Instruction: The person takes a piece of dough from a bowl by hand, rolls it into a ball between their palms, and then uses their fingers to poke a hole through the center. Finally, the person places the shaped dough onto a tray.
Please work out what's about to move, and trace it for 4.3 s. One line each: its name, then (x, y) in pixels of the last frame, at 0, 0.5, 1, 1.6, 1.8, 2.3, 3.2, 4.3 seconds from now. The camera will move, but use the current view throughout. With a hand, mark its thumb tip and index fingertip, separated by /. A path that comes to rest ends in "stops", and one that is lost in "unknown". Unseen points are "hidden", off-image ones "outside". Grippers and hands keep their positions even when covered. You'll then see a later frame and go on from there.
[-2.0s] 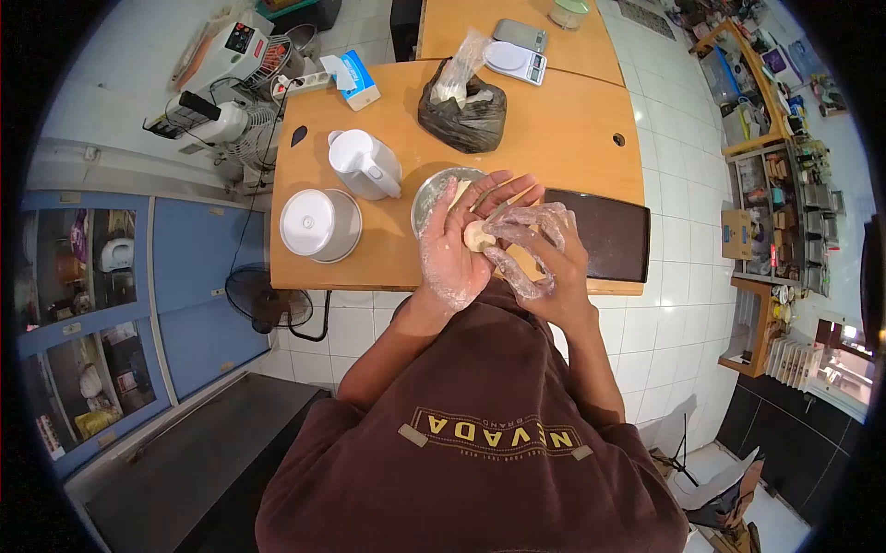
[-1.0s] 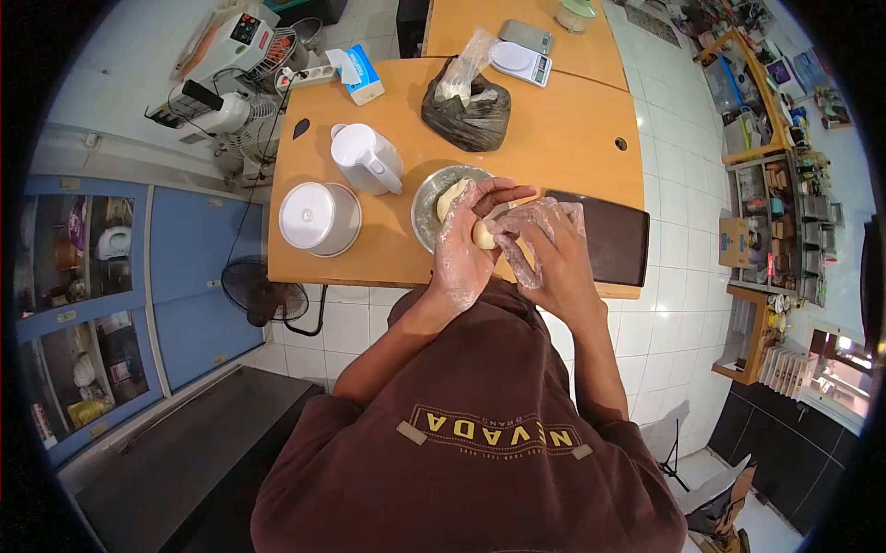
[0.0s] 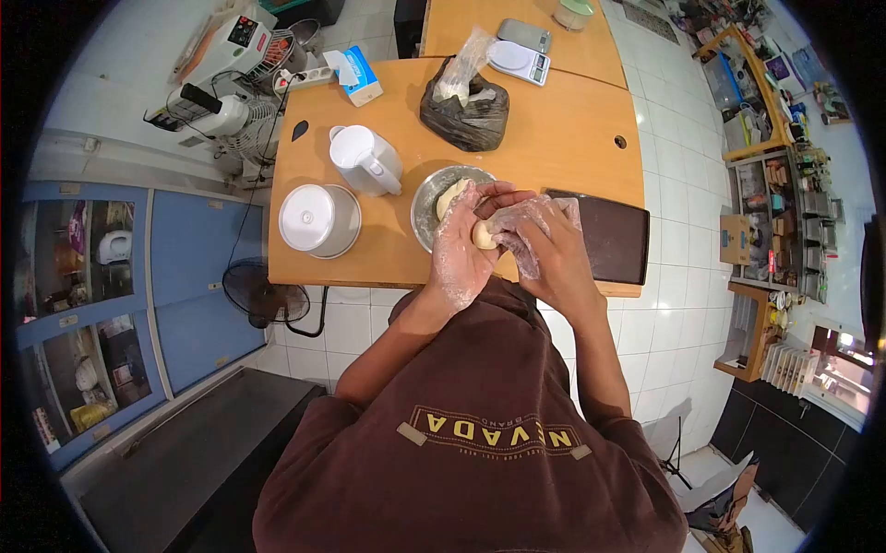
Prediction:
left hand: (461, 186)/(507, 185) (452, 185)/(504, 182) (471, 190)/(517, 196) (455, 184)/(506, 184) (437, 185)/(488, 170) (440, 200)/(484, 175) (446, 199)/(488, 179) (424, 190)/(496, 161)
right hand: (517, 254)/(508, 222) (510, 247)/(507, 220) (522, 264)/(511, 224) (519, 250)/(516, 217) (495, 250)/(501, 220) (496, 255)/(497, 231) (501, 263)/(496, 232) (483, 252)/(489, 224)

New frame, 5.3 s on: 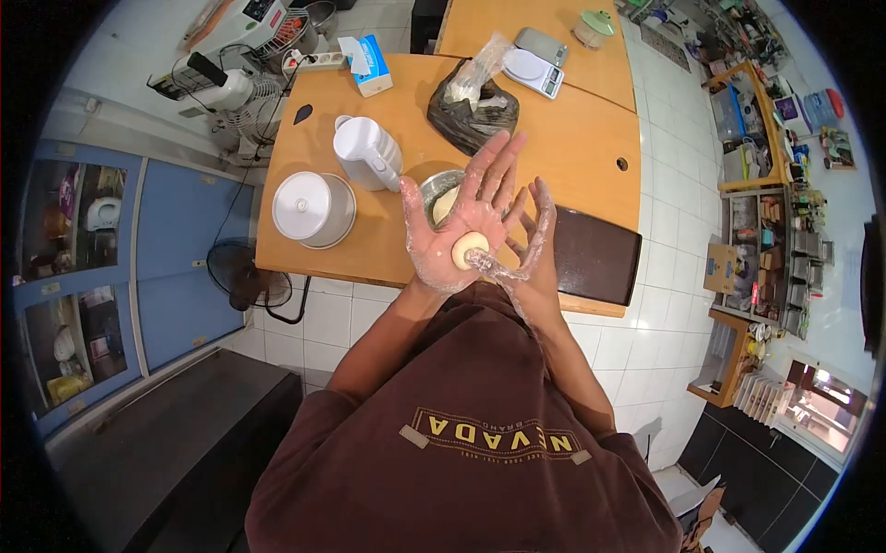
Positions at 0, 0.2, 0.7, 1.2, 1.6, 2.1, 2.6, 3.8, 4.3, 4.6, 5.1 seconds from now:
small piece of pale dough: (471, 250) (485, 254) (543, 257) (608, 240) (605, 252) (622, 264) (637, 259) (635, 258) (633, 266) (633, 268) (639, 283)
left hand: (386, 183)/(501, 132) (400, 185)/(521, 141) (501, 178)/(575, 163) (604, 250)/(599, 224) (598, 258)/(593, 238) (619, 272)/(618, 255) (634, 259)/(635, 245) (632, 260)/(634, 244) (627, 269)/(628, 257) (628, 270)/(629, 257) (632, 288)/(637, 274)
right hand: (466, 263)/(541, 182) (482, 263)/(548, 184) (539, 261)/(607, 205) (605, 248)/(609, 238) (610, 263)/(607, 249) (620, 269)/(618, 264) (638, 264)/(636, 257) (633, 264)/(630, 259) (631, 271)/(629, 265) (634, 275)/(630, 268) (636, 287)/(634, 280)

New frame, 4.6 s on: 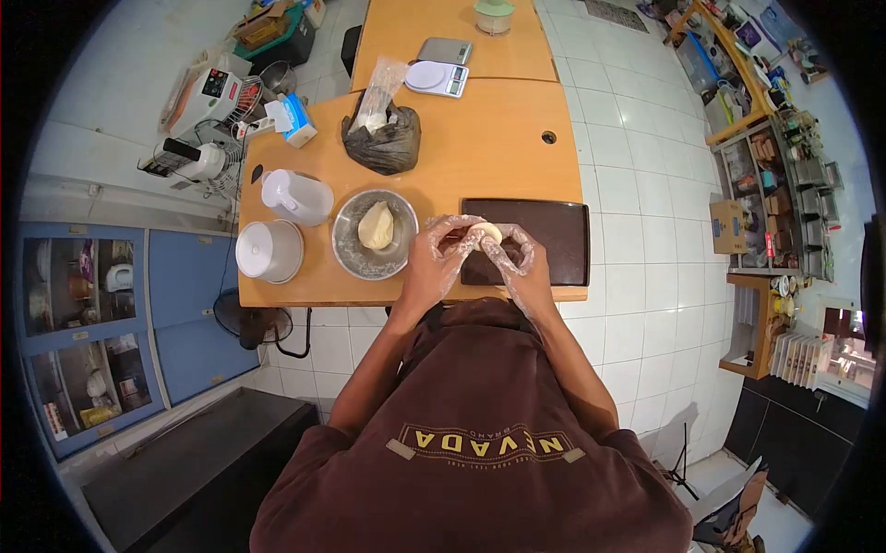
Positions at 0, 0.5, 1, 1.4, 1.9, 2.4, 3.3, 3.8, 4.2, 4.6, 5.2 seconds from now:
small piece of pale dough: (485, 235) (505, 250) (501, 255) (501, 253) (504, 249) (504, 250) (503, 259) (505, 266) (511, 267) stops
left hand: (475, 238)/(478, 224) (492, 257)/(496, 240) (490, 261)/(496, 233) (498, 260)/(501, 232) (494, 260)/(499, 237) (491, 259)/(506, 232) (501, 263)/(502, 230) (495, 275)/(499, 257) (503, 276)/(509, 254) (498, 259)/(504, 251) (501, 255)/(507, 253)
right hand: (486, 242)/(485, 235) (503, 255)/(501, 248) (503, 261)/(500, 256) (505, 257)/(502, 254) (507, 256)/(504, 254) (506, 260)/(502, 253) (504, 265)/(501, 264) (511, 274)/(510, 265) (514, 270)/(518, 254) (514, 269)/(514, 251) (525, 262)/(523, 242)

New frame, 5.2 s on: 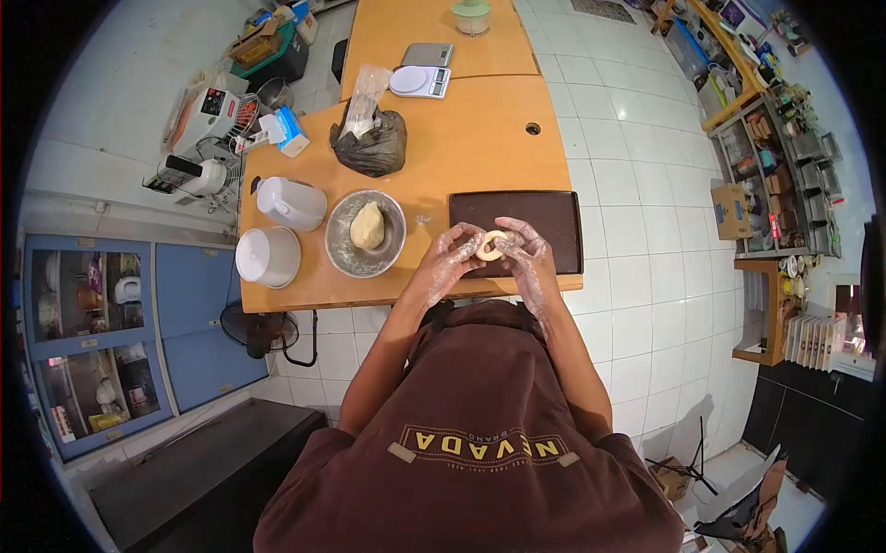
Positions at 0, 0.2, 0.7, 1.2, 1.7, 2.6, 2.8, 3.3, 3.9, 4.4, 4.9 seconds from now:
left hand: (475, 236)/(482, 234) (486, 243)/(486, 233) (489, 246)/(492, 230) (479, 239)/(486, 222) (480, 227)/(489, 221) (481, 252)/(488, 235) (482, 245)/(489, 231) (496, 248)/(499, 234) (484, 252)/(494, 243) (488, 258)/(494, 240) (498, 260)/(503, 241)
right hand: (498, 241)/(497, 222) (498, 241)/(499, 227) (499, 252)/(498, 238) (495, 242)/(491, 241) (503, 236)/(498, 239) (502, 248)/(504, 236) (502, 255)/(501, 245) (502, 257)/(503, 247) (499, 257)/(504, 252) (503, 264)/(505, 258) (508, 260)/(511, 253)

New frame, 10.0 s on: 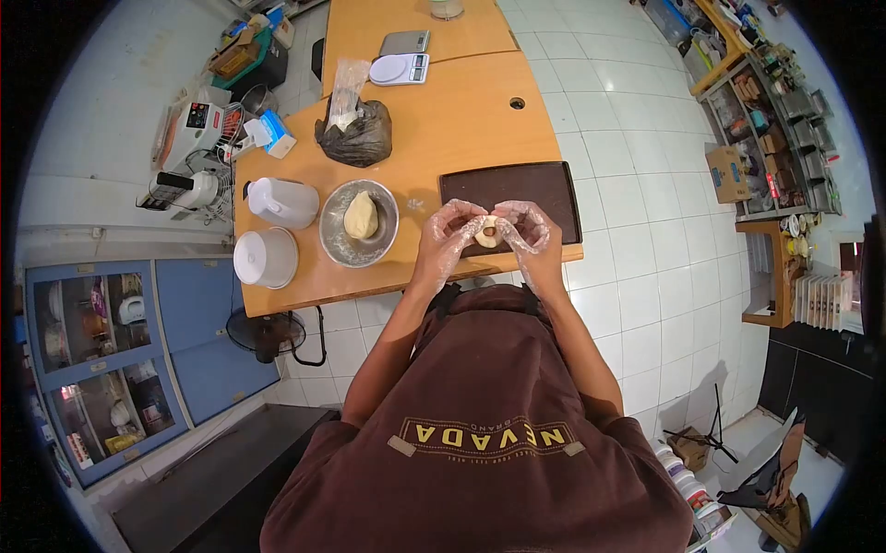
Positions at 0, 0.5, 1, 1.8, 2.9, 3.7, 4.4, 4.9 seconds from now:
left hand: (479, 221)/(483, 216) (477, 215)/(485, 209) (480, 219)/(487, 212) (480, 222)/(481, 214) (484, 225)/(485, 213) (477, 220)/(480, 213) (473, 209)/(478, 202) (470, 206)/(476, 198)

